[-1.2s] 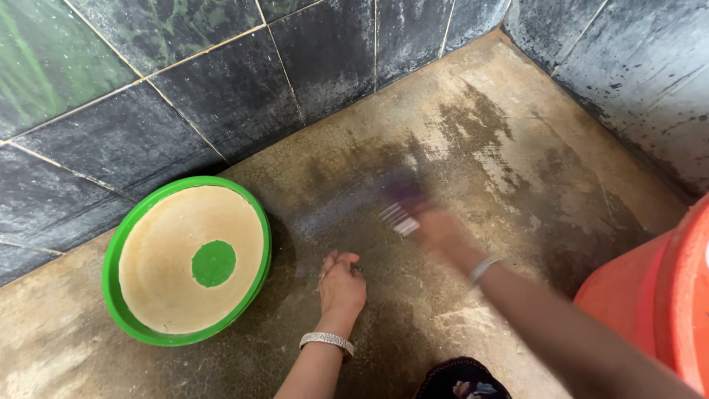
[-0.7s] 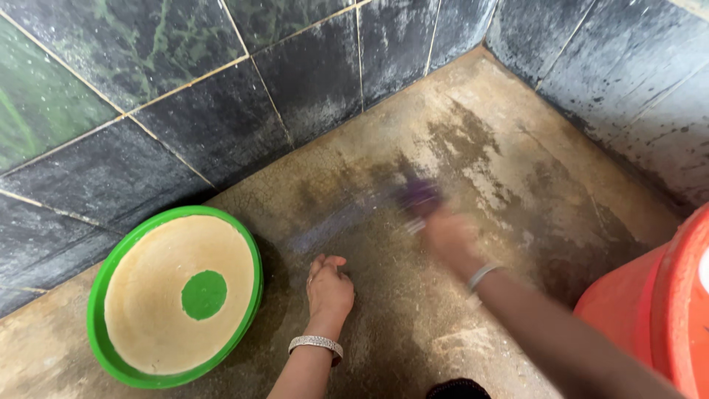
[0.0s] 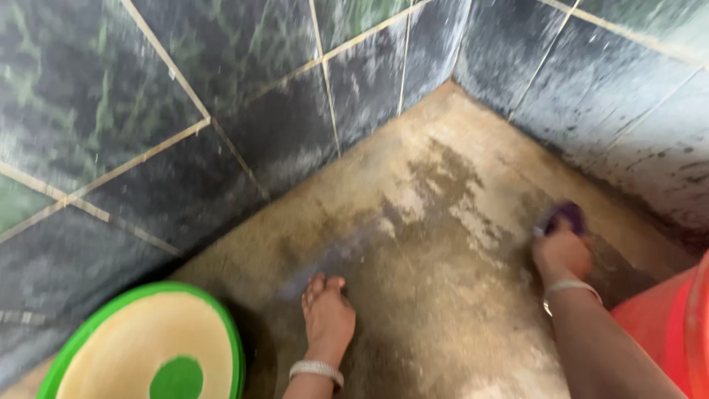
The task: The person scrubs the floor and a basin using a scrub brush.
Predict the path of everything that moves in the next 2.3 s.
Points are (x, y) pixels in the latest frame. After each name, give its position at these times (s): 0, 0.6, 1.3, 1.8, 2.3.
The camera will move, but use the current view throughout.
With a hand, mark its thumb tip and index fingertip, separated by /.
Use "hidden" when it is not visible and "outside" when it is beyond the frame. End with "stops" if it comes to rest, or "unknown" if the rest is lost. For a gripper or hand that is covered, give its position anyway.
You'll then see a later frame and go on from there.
purple scrub brush: (564, 219) (287, 275) (463, 150) (417, 130) (356, 159)
left hand: (341, 298)/(339, 281) (342, 246)/(340, 229) (403, 273)/(405, 216) (403, 266)/(406, 213) (404, 253)/(407, 211)
right hand: (537, 227)/(562, 221) (344, 273)/(321, 249) (460, 172)/(471, 174) (426, 155)/(425, 150) (379, 179)/(365, 163)

